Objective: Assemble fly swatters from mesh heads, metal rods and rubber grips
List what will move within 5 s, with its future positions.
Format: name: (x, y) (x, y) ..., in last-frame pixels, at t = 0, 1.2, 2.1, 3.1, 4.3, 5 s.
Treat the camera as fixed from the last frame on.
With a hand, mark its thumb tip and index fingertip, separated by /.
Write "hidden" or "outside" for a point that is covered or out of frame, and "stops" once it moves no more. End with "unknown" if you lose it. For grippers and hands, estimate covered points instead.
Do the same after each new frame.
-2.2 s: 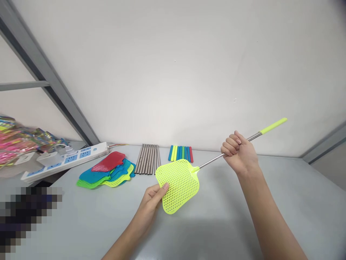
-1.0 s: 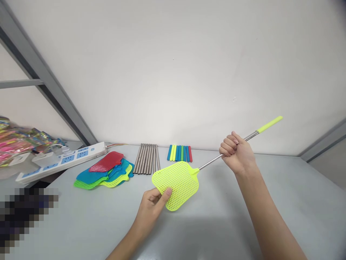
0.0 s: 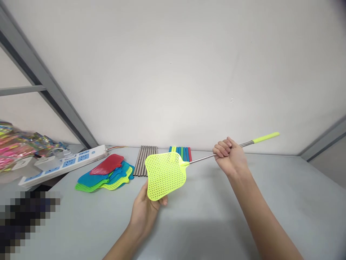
neon yellow telescopic fly swatter: (209, 157) (178, 186) (179, 185) (178, 182) (166, 190) (165, 188)
left hand: (155, 184)/(163, 181) (190, 179)/(186, 198) (186, 179)/(178, 192) (186, 176)/(177, 190) (194, 185)/(190, 202) (191, 184)/(187, 196)
right hand: (227, 138)/(232, 147) (194, 178)/(197, 196) (197, 176)/(204, 191) (203, 173)/(210, 186) (195, 182)/(199, 199) (194, 181)/(202, 195)

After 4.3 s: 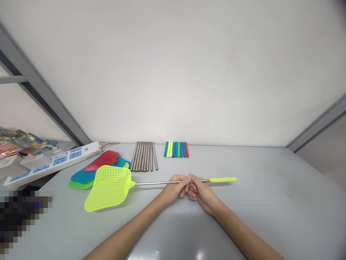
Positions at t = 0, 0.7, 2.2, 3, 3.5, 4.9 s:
neon yellow telescopic fly swatter: (163, 183) (163, 181) (166, 175) (169, 173) (172, 170) (171, 168)
left hand: (191, 177)/(187, 193) (188, 176)/(184, 188) (183, 171)/(175, 184) (180, 169)/(172, 181) (177, 167)/(169, 179) (164, 163)/(157, 175)
right hand: (192, 174)/(196, 189) (190, 173)/(198, 186) (198, 171)/(205, 180) (203, 169)/(210, 178) (204, 168)/(212, 177) (207, 166)/(214, 176)

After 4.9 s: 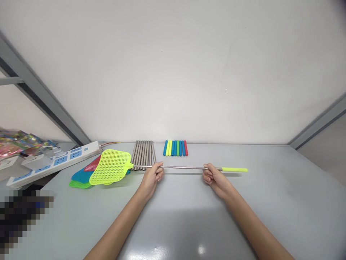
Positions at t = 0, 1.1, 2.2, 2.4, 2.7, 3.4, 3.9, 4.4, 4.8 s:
neon yellow telescopic fly swatter: (169, 168) (167, 167) (157, 173) (153, 177) (143, 184) stops
left hand: (162, 162)/(155, 174) (156, 162)/(148, 173) (169, 167)/(164, 179) (174, 170)/(168, 184) (182, 176)/(175, 191) (183, 179)/(177, 195) (184, 179)/(176, 192) (184, 177)/(174, 189) (182, 176)/(172, 187)
right hand: (205, 165)/(213, 175) (206, 164)/(213, 174) (197, 169)/(203, 182) (194, 171)/(199, 184) (189, 176)/(192, 191) (186, 179)/(193, 193) (188, 179)/(195, 190) (190, 178)/(196, 188) (191, 177)/(199, 188)

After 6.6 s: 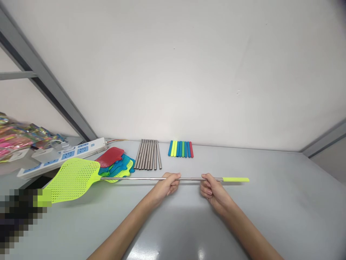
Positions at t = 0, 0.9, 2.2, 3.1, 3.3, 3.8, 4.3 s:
neon yellow telescopic fly swatter: (145, 178) (138, 178) (132, 182) (137, 186) (139, 185) (140, 184) (136, 184)
left hand: (180, 174)/(169, 184) (179, 173)/(169, 187) (181, 176)/(171, 190) (183, 176)/(174, 192) (183, 175)/(174, 193) (184, 174)/(180, 195) (189, 181)/(182, 195)
right hand: (203, 175)/(211, 186) (203, 176)/(196, 187) (200, 177)/(207, 189) (201, 174)/(209, 190) (201, 174)/(209, 191) (199, 175)/(208, 193) (197, 177)/(203, 197)

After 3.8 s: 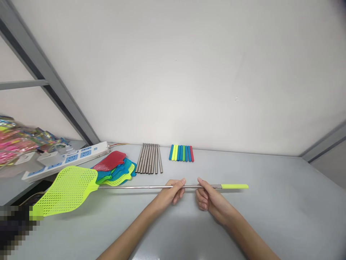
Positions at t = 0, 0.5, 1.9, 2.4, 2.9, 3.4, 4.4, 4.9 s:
neon yellow telescopic fly swatter: (143, 187) (139, 188) (133, 188) (132, 187) (130, 187) (131, 186) stops
left hand: (185, 178)/(181, 199) (190, 185)/(184, 199) (189, 185)/(179, 199) (188, 184)/(178, 198) (185, 182)/(175, 195) (184, 181)/(173, 195) (182, 180)/(171, 192) (180, 179)/(168, 191)
right hand: (200, 179)/(209, 197) (199, 181)/(204, 201) (197, 186)/(207, 198) (199, 183)/(209, 195) (202, 181)/(212, 192) (203, 180)/(214, 193) (206, 178)/(218, 191) (208, 177)/(220, 190)

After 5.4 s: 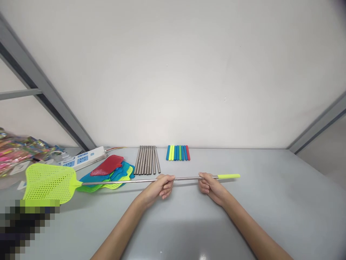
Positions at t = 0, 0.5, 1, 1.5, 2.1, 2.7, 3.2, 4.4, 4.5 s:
neon yellow telescopic fly swatter: (133, 181) (135, 187) (140, 183) (138, 182) (136, 179) (139, 179) (137, 181) (142, 183) (143, 184)
left hand: (175, 176)/(164, 188) (179, 175)/(176, 192) (183, 176)/(179, 191) (192, 177)/(189, 193) (190, 173)/(188, 193) (191, 179)/(184, 190) (190, 180)/(184, 194) (190, 180)/(181, 190) (190, 180)/(181, 191)
right hand: (200, 173)/(211, 183) (201, 172)/(207, 185) (198, 174)/(198, 190) (196, 175)/(200, 190) (198, 173)/(196, 192) (192, 177)/(198, 190) (192, 177)/(198, 191) (192, 178)/(201, 189) (192, 178)/(202, 189)

